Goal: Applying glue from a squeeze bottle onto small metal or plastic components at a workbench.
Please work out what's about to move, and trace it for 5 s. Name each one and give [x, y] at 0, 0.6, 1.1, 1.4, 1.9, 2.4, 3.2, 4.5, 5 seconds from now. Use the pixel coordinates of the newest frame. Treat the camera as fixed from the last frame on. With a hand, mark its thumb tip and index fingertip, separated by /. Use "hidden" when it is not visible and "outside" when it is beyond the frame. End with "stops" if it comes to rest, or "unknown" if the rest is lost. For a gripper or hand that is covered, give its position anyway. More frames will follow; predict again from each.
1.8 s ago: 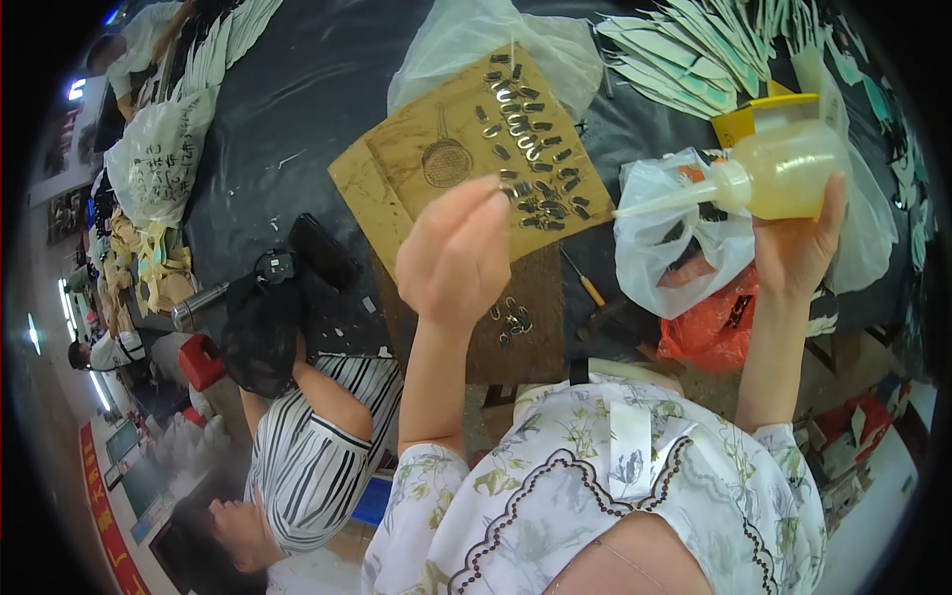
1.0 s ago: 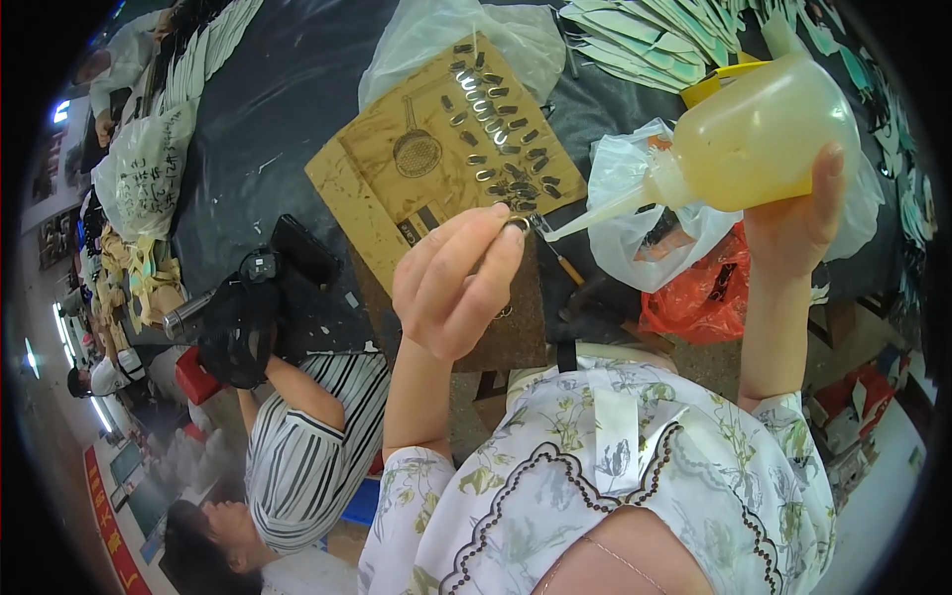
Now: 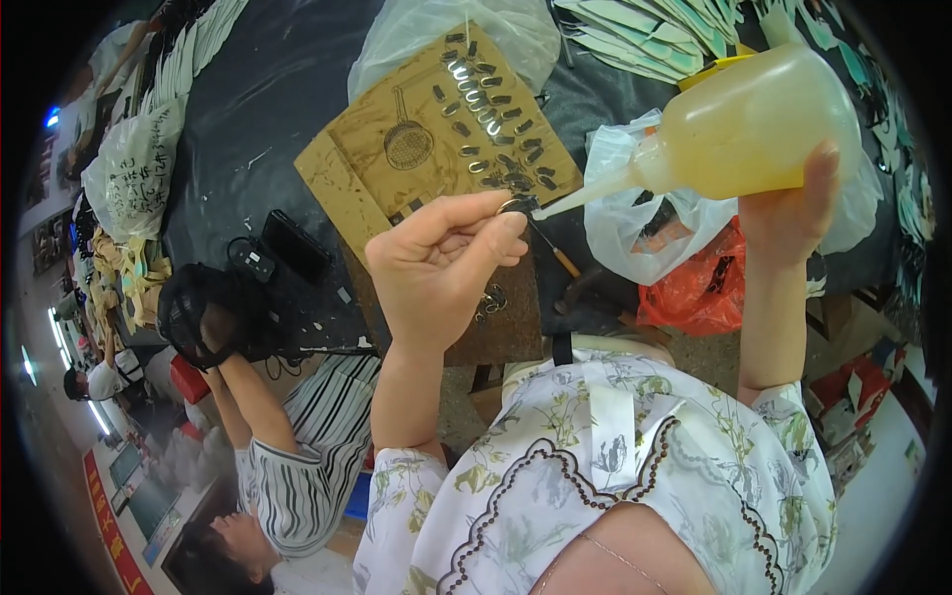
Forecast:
squeeze bottle of yellow glue: [742, 129] [755, 154] [777, 158] [767, 152] [752, 142] [746, 155] [768, 188] [754, 167] [762, 167]
small metal buckle with black tab: [518, 204] [422, 97] [432, 78] stops
small metal buckle with black tab: hidden hidden hidden hidden hidden hidden hidden [560, 168] [589, 198]
left hand: [505, 219]/[501, 196] [420, 88]/[419, 89] [363, 128]/[362, 124] [391, 178]/[388, 170] [439, 205]/[436, 214] [465, 216]/[467, 210] [579, 269]/[576, 266] [542, 186]/[545, 183] [566, 212]/[567, 215]
right hand: [835, 154]/[786, 84] [819, 158]/[785, 121] [830, 165]/[798, 127] unknown

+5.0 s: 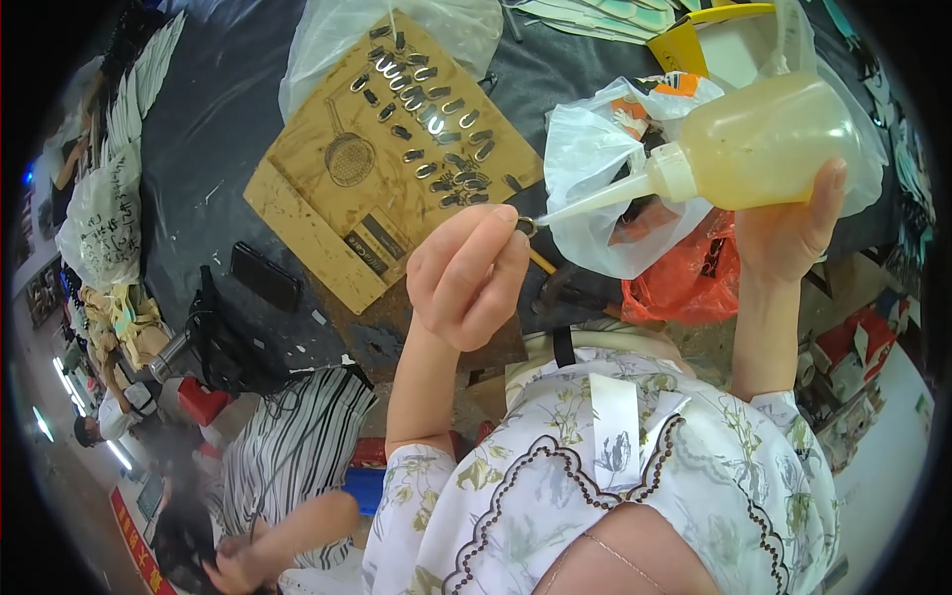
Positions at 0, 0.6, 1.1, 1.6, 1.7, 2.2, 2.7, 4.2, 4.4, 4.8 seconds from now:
squeeze bottle of yellow glue: [757, 146] [761, 154] [743, 151] [783, 173] [789, 172] [781, 162] [772, 152] [767, 130] [766, 132] [786, 166]
small metal buckle with black tab: [525, 226] [533, 219] [522, 202] [508, 165] stops
small metal buckle with black tab: hidden hidden hidden hidden hidden hidden [495, 171] [524, 223] [524, 224] [496, 217]
left hand: [511, 231]/[509, 239] [522, 235]/[515, 213] [506, 217]/[500, 197] [504, 170]/[496, 165] [499, 170]/[493, 165] [505, 190]/[512, 180] [498, 185]/[482, 172] [523, 244]/[507, 221] [521, 245]/[505, 220] [499, 223]/[489, 212]
right hand: [843, 166]/[799, 99] [848, 176]/[806, 107] [825, 169]/[790, 106] [850, 188]/[817, 137] [853, 190]/[820, 139] unknown

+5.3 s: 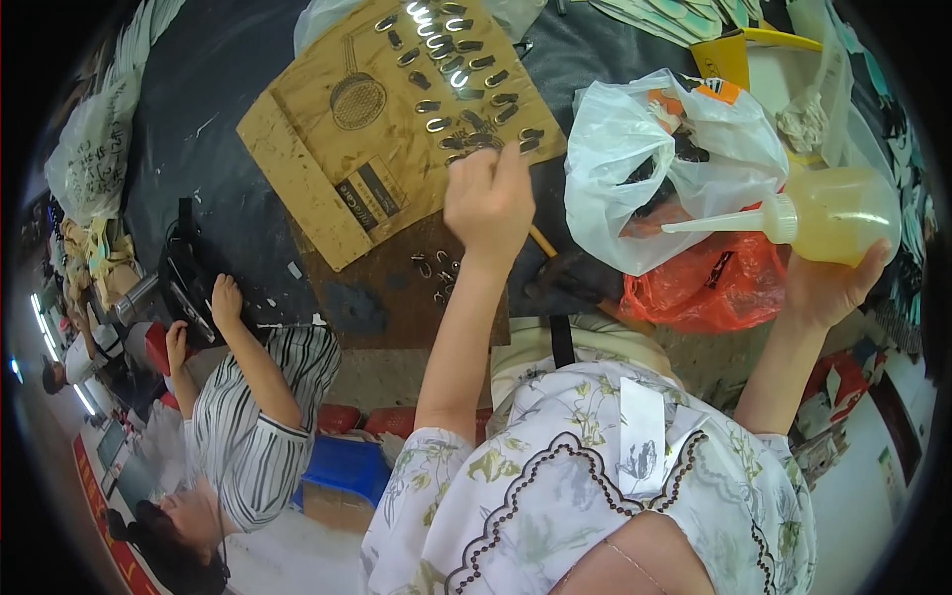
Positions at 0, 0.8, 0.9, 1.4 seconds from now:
squeeze bottle of yellow glue: [829, 214] [783, 239] [762, 244] [722, 258]
left hand: [509, 164]/[508, 155] [427, 201]/[422, 188] [441, 180]/[434, 166] [466, 167]/[460, 160]
right hand: [885, 246]/[863, 192] [837, 269]/[812, 206] [823, 277]/[797, 209] [782, 282]/[763, 226]

